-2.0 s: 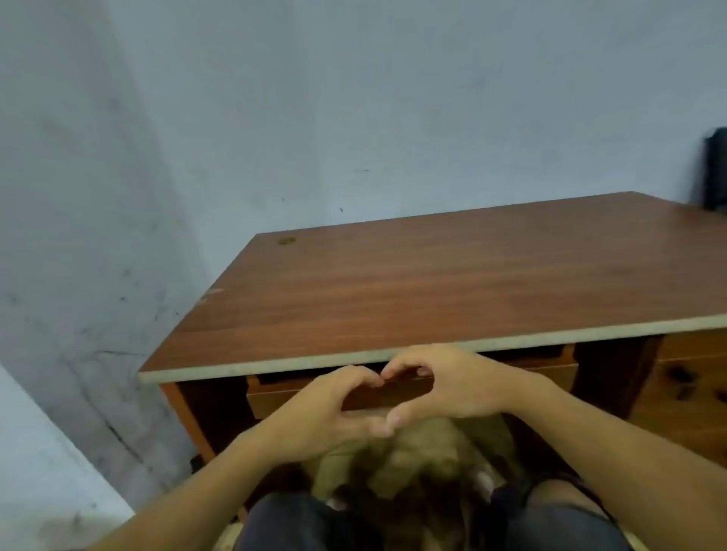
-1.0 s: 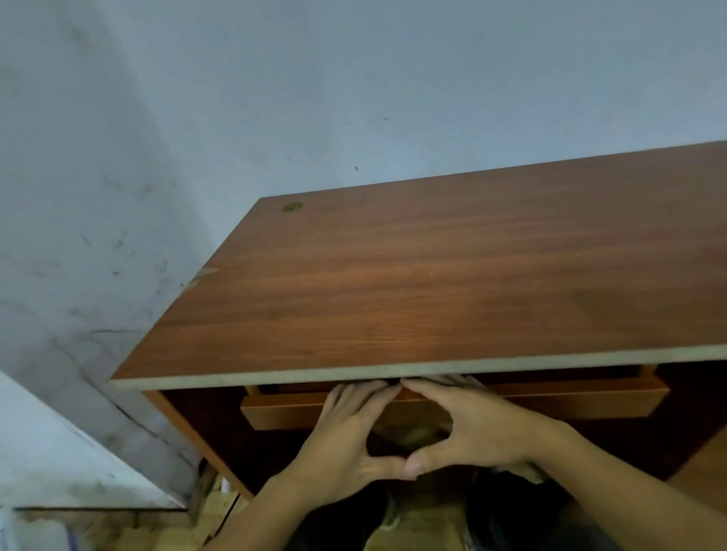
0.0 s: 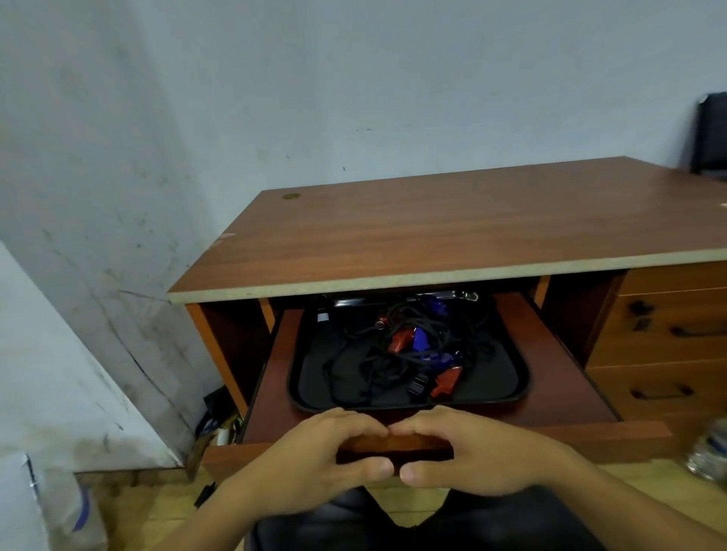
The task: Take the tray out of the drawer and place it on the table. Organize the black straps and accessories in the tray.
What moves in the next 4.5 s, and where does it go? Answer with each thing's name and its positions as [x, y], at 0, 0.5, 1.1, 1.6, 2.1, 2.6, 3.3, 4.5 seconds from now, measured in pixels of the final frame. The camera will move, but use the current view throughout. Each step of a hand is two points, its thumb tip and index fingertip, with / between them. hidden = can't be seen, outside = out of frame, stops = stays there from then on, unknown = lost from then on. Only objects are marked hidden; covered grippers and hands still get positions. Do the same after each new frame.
wooden sliding drawer: [426, 416] [417, 383] [417, 383] [417, 383] [417, 383] [417, 383] hidden hidden
black plastic tray: [407, 352] [411, 359] [419, 381] [411, 305] [374, 225] [389, 216] [378, 212] [378, 212]
black whistle with black strap: [323, 315] [323, 315] [323, 315] [323, 315] [323, 315] [323, 315] [346, 154] [303, 10]
left hand: [393, 461]/[399, 429] [314, 346]/[295, 337] [290, 361]/[287, 344] [277, 291]/[276, 297] [288, 228]/[285, 234] [307, 218]/[299, 225] [348, 173]/[349, 176] [319, 67]/[326, 76]
right hand: [398, 465]/[378, 440] [506, 328]/[514, 313] [523, 344]/[524, 314] [516, 269]/[517, 244] [457, 209]/[459, 197] [447, 204]/[452, 203] [358, 165]/[348, 155] [355, 50]/[349, 57]

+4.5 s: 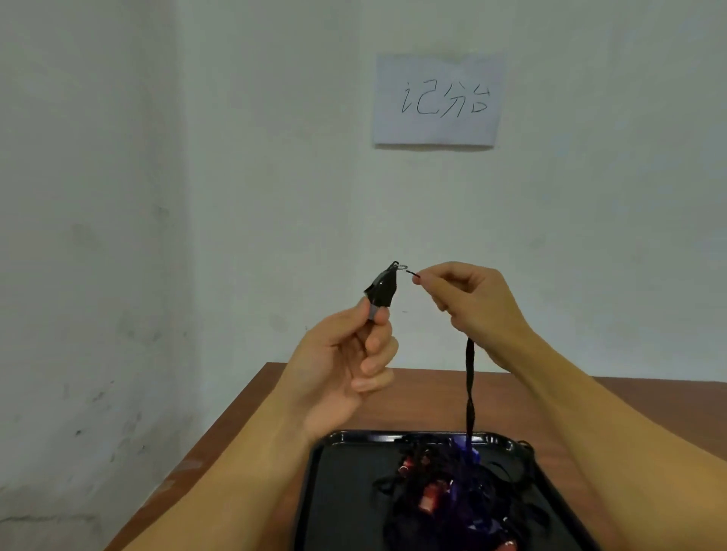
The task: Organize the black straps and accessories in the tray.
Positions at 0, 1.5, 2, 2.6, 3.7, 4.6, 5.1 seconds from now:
black whistle with black strap: [382, 290] [382, 336] [421, 348] [386, 361] [369, 419] [370, 425] [396, 441]
left hand: [374, 304]/[385, 322] [376, 336]/[370, 342] [398, 351]/[418, 351] [378, 367]/[381, 376] [358, 423]/[355, 426] [358, 429]/[356, 434] [381, 446]/[394, 450]
right hand: [424, 276]/[414, 283] [384, 346]/[392, 362] [389, 322]/[405, 335] [391, 381]/[389, 400] [373, 439]/[371, 447] [378, 440]/[375, 449] [401, 422]/[406, 445]

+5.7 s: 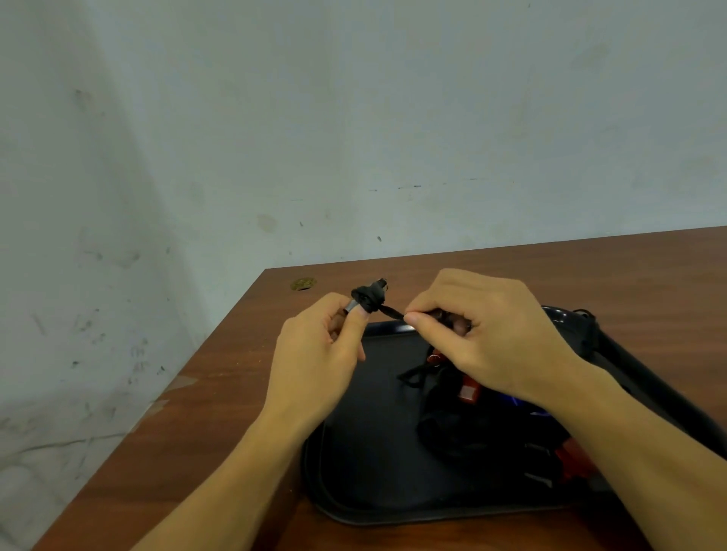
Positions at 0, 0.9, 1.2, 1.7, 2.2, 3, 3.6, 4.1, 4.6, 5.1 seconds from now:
black whistle with black strap: [368, 298] [418, 338] [397, 321] [367, 326] [362, 334] [373, 324] [395, 344] [382, 321] [379, 327] [368, 326]
left hand: [361, 307]/[367, 327] [411, 342]/[415, 357] [384, 305]/[404, 311] [369, 304]/[382, 311] [369, 300]/[390, 323] [391, 308]/[396, 331] [414, 349]/[409, 348] [393, 320]/[409, 305] [371, 294]/[397, 322] [358, 288]/[371, 341]
right hand: [411, 313]/[405, 319] [423, 314]/[403, 298] [405, 301]/[394, 285] [410, 293]/[401, 277] [393, 348]/[368, 318] [407, 296]/[425, 328] [394, 328]/[395, 339] [405, 309]/[380, 288] [393, 313]/[373, 295] [388, 318]/[378, 312]

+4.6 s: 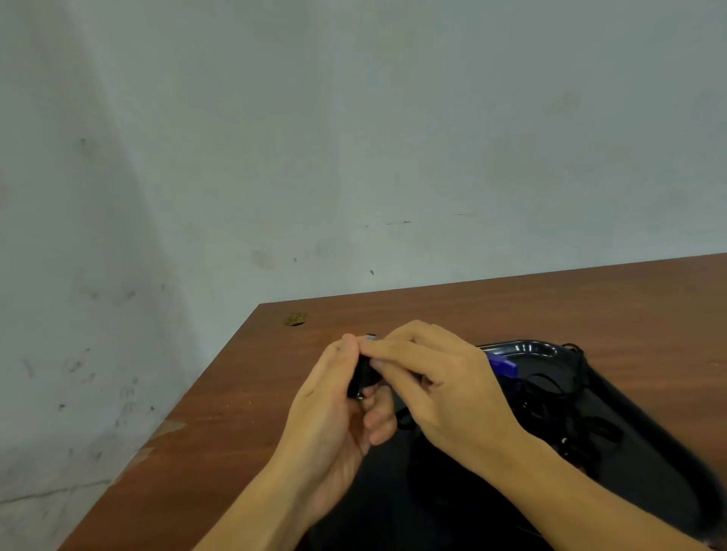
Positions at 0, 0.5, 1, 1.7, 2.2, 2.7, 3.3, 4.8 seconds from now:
black whistle with black strap: [365, 370] [350, 370] [337, 374] [357, 370] [353, 375] [363, 385] [385, 358] [359, 373]
left hand: [357, 337]/[383, 365] [344, 331]/[357, 386] [342, 357]/[354, 375] [349, 333]/[375, 351] [355, 341]/[370, 346] [362, 350]/[377, 356] [380, 358]/[395, 331] [382, 367]/[375, 354]
right hand: [379, 356]/[359, 338] [373, 362]/[364, 355] [360, 382]/[344, 365] [372, 371]/[368, 358] [391, 355]/[382, 338] [371, 379]/[373, 380] [393, 338]/[379, 353] [380, 367]/[378, 345]

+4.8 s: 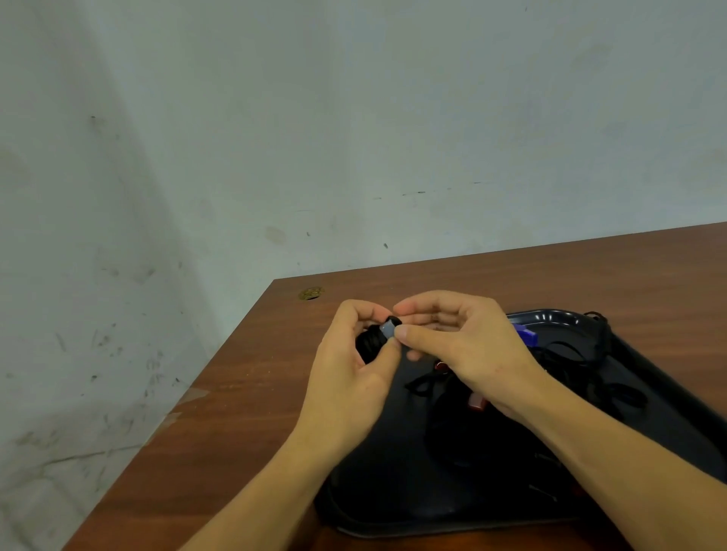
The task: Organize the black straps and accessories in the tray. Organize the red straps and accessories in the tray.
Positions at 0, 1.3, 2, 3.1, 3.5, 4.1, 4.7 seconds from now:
black whistle with black strap: [377, 339] [371, 345] [388, 370] [377, 387] stops
red whistle with black strap: [441, 366] hidden hidden [468, 286] [472, 253] [370, 206] [410, 277]
left hand: [399, 335]/[393, 321] [368, 314]/[392, 312] [368, 376]/[421, 327] [445, 276]/[444, 284] [454, 229]/[453, 249] [352, 189]/[384, 203] [425, 220]/[428, 266]
right hand: [398, 334]/[395, 313] [398, 348]/[370, 326] [451, 397]/[434, 382] [453, 267]/[454, 264] [448, 272]/[447, 226] [477, 154]/[482, 197] [425, 253]/[391, 241]

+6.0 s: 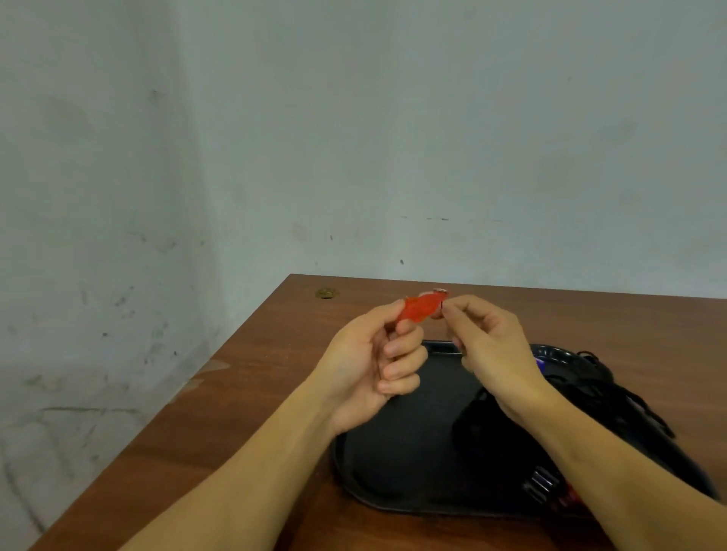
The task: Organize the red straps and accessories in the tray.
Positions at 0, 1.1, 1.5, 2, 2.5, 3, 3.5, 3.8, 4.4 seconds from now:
red whistle with black strap: [421, 307] [456, 337] [431, 360] [459, 351] [423, 329] [458, 370] [435, 323] [422, 327] [472, 376]
left hand: [406, 304]/[400, 333] [435, 347]/[436, 362] [428, 362]/[417, 371] [441, 358]/[442, 370] [404, 332]/[400, 358] [431, 363]/[420, 390] [415, 334]/[424, 358] [402, 331]/[401, 356] [442, 374]/[436, 398]
right hand: [445, 306]/[429, 316] [424, 343]/[430, 365] [420, 336]/[439, 364] [438, 315]/[437, 335] [434, 351]/[426, 359] [448, 338]/[464, 364] [439, 330]/[437, 362] [435, 355]/[429, 364] [458, 335]/[480, 365]

